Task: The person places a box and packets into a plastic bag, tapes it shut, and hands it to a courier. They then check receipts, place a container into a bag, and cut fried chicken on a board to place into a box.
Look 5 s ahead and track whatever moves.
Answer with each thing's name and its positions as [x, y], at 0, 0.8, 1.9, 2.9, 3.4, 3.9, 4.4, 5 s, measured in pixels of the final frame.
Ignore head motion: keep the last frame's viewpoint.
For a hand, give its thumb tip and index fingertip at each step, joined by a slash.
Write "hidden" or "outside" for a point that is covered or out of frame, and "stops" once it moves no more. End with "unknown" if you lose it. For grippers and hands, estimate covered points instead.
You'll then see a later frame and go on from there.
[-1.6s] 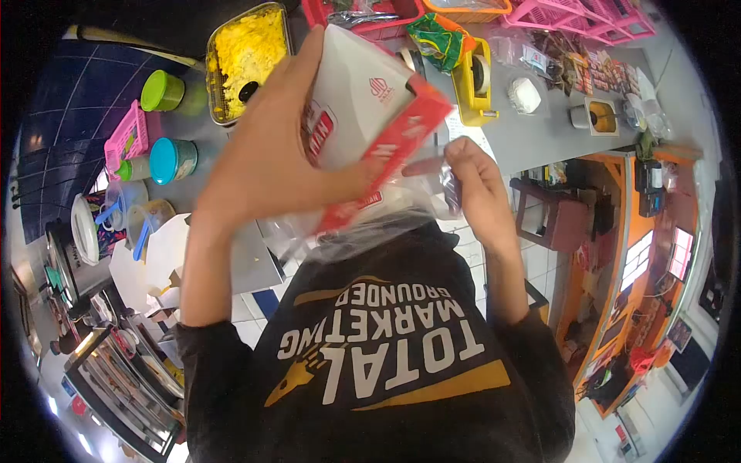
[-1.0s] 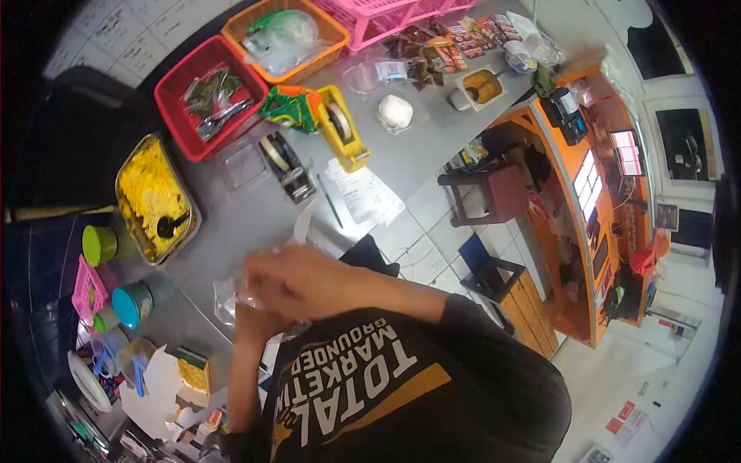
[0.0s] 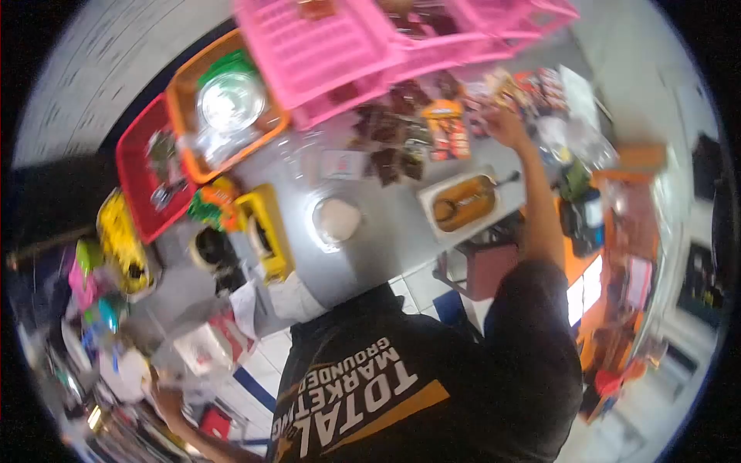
clear plastic carrier bag: [203, 353] [203, 353] [203, 353] [208, 360] [214, 341] stops
colourful menu flyer: [484, 102] [192, 275] [185, 362] [220, 338] stops
thin translucent plastic pouch: [226, 130] [198, 137] [170, 177] [170, 177] [183, 142] [174, 141] [175, 133] [199, 113]
left hand: [173, 380]/[153, 363] [182, 307]/[192, 303] [164, 392]/[161, 387] [209, 366]/[184, 337] [106, 302]/[106, 290] [172, 136]/[171, 127] [173, 144]/[164, 130] [200, 143]/[199, 136]
right hand: [476, 122]/[477, 117] [176, 164]/[179, 156] [180, 359]/[181, 354] [189, 415]/[186, 410] [178, 137]/[189, 132] [174, 120]/[185, 120] [187, 99]/[191, 97] [217, 55]/[220, 55]

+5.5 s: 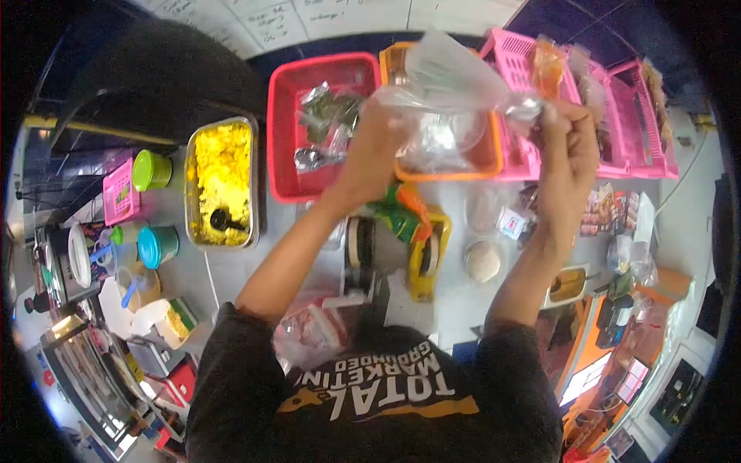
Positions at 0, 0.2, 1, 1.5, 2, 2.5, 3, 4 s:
clear plastic carrier bag: [310, 333] [310, 333] [285, 338] [301, 342] [319, 355] [319, 359] [323, 355] [320, 330]
thin translucent plastic pouch: [457, 83] [363, 142] hidden hidden hidden hidden hidden hidden
left hand: [413, 138]/[412, 121] [373, 188]/[380, 159] [311, 366]/[312, 348] [348, 359]/[352, 351] [362, 370]/[368, 361] [352, 392]/[361, 376] [336, 387]/[345, 369] [292, 425]/[273, 403]
right hand: [549, 111]/[544, 104] [390, 246]/[387, 235] [316, 416]/[318, 409] [303, 436]/[308, 434] [322, 450]/[328, 445] [324, 447]/[333, 443] [335, 445]/[345, 446] [323, 353]/[327, 338]

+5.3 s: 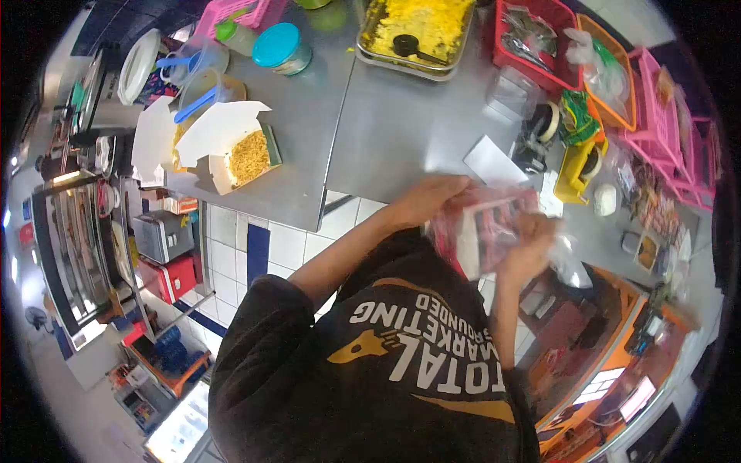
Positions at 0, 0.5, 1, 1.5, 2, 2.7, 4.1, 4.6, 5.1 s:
red and white food box: [489, 228] [585, 299] [607, 304] [589, 265] [596, 250] [606, 260] [602, 256] stops
red and white food box: [454, 237] [538, 281] [583, 285] hidden hidden hidden hidden hidden hidden
clear plastic carrier bag: [492, 229] [575, 297] [610, 305] [595, 267] [602, 252] [618, 263] [618, 254] [618, 252] [616, 267]
colourful menu flyer: [500, 226] [564, 277] [614, 326] [594, 266] [603, 253] [611, 263] stops
left hand: [465, 183]/[476, 184] [548, 306]/[578, 254] [611, 244]/[615, 250] [528, 98]/[526, 93] [528, 88]/[526, 85] [609, 247]/[612, 242] [609, 269]/[610, 268] [609, 269]/[609, 267] [606, 267]/[603, 263]
right hand: [546, 224]/[530, 219] [660, 312]/[636, 327] [680, 312]/[653, 337] [589, 269]/[589, 266] [600, 249]/[601, 247] [613, 248]/[614, 245] [612, 267]/[611, 259] [612, 266]/[610, 260] [599, 289]/[599, 286]

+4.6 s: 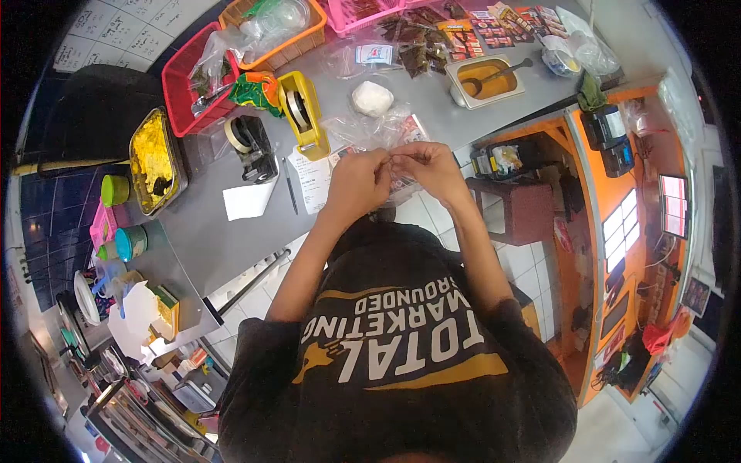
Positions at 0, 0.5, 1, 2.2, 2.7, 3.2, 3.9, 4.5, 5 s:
red and white food box: [391, 156] [391, 156] [391, 156] [396, 159] [649, 165] hidden [712, 233] [708, 239] [713, 241]
red and white food box: hidden hidden hidden hidden hidden [714, 229] [706, 235] [704, 249] [673, 221]
clear plastic carrier bag: [382, 141] [392, 154] [378, 152] [381, 155] [636, 140] hidden [713, 234] [711, 242] [713, 244]
colourful menu flyer: [399, 150] [399, 150] [399, 150] hidden hidden hidden [714, 234] [712, 237] hidden
left hand: [385, 169]/[383, 167] [378, 172]/[377, 171] [340, 157]/[332, 135] [385, 142]/[360, 120] [686, 152]/[688, 128] unknown
right hand: [398, 157]/[392, 155] [392, 200]/[392, 196] [404, 190]/[403, 172] [632, 211]/[638, 207] [655, 264]/[657, 259] [682, 299]/[685, 297] [702, 278]/[704, 275] [710, 250]/[709, 250] unknown

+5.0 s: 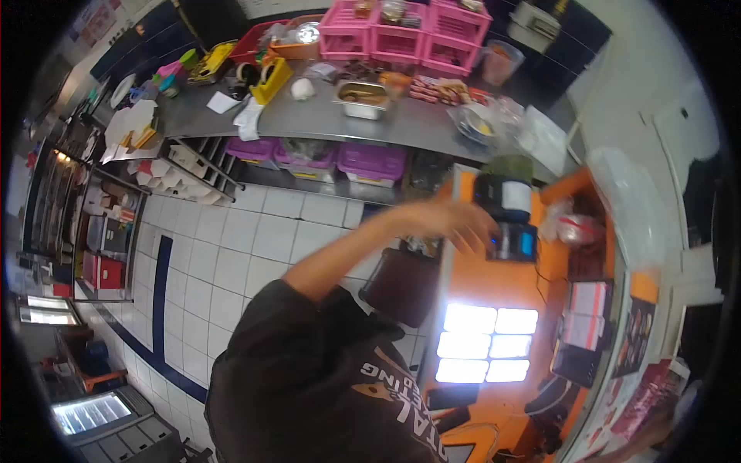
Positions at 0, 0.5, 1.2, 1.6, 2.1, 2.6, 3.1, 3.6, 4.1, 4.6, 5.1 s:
red and white food box: [648, 399] [444, 162] [294, 103] stops
red and white food box: [547, 305] [393, 161] [264, 99] [243, 87] hidden hidden hidden hidden hidden hidden hidden
clear plastic carrier bag: [648, 403] [446, 166] [295, 102] [296, 103] [296, 103] [296, 103] [296, 103] [296, 103] [296, 103] [296, 103] [288, 100]
short white paper receipt: [221, 103] [221, 103] [223, 99] [229, 101] [216, 103] [227, 103] [221, 96] [221, 96] [220, 106] [253, 86] [301, 96]
left hand: [478, 232]/[490, 232] [214, 109]/[207, 114] [219, 103]/[216, 90] [222, 106]/[227, 100] [211, 108]/[217, 112] [229, 95]/[233, 99] [220, 91]/[229, 92] [223, 94]/[228, 94] [221, 103]/[225, 105] [237, 96]/[239, 96] [283, 101]/[280, 107]
right hand: [661, 395]/[665, 397] [466, 156]/[482, 146] [284, 92]/[286, 75] [243, 96]/[249, 89] [215, 98]/[220, 103] [234, 84]/[238, 89] [212, 108]/[213, 114] [240, 87]/[241, 95] [230, 91]/[234, 96] [274, 75]/[276, 75] [297, 80]/[301, 79]

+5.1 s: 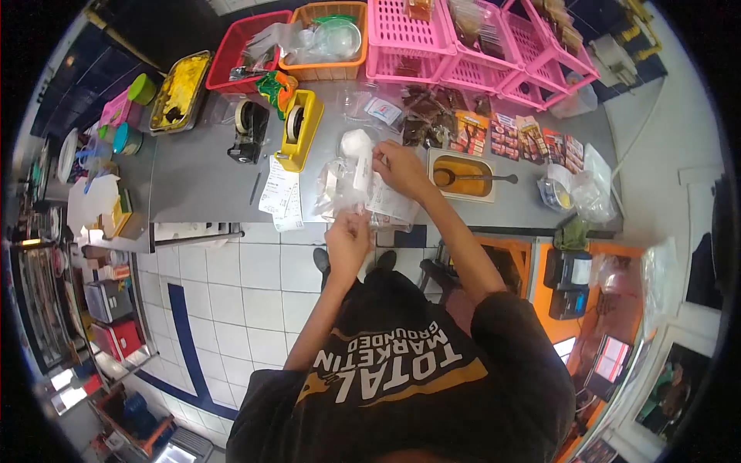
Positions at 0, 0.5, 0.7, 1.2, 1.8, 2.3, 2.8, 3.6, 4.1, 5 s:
red and white food box: [368, 197] [371, 196] [367, 195] [363, 218] [619, 351] [626, 409] [644, 424] hidden hidden hidden
clear plastic carrier bag: [361, 194] [365, 193] [362, 192] [363, 214] [629, 349] [629, 411] [644, 423] hidden hidden hidden
short white paper receipt: [391, 199] [391, 198] [392, 196] [376, 233] [601, 357] [634, 409] hidden hidden hidden hidden
long white paper receipt: [282, 194] [282, 194] [282, 194] [282, 194] [282, 194] [282, 194] [282, 194] [282, 194] [284, 203] [264, 200]
left hand: [369, 215]/[366, 224] [361, 223]/[348, 225] [349, 221]/[331, 225] [341, 224]/[346, 213] [626, 326]/[619, 328] [648, 395]/[641, 400] [627, 424]/[627, 425] [222, 286]/[234, 265] [269, 198]/[277, 182] [241, 181]/[263, 196]
right hand: [373, 164]/[377, 158] [372, 169]/[373, 169] [370, 169]/[373, 171] [378, 211]/[369, 201] [605, 370]/[606, 355] [625, 413]/[621, 413] [622, 394]/[627, 386] [340, 264]/[342, 257] [294, 200]/[304, 209] [233, 169]/[237, 177]

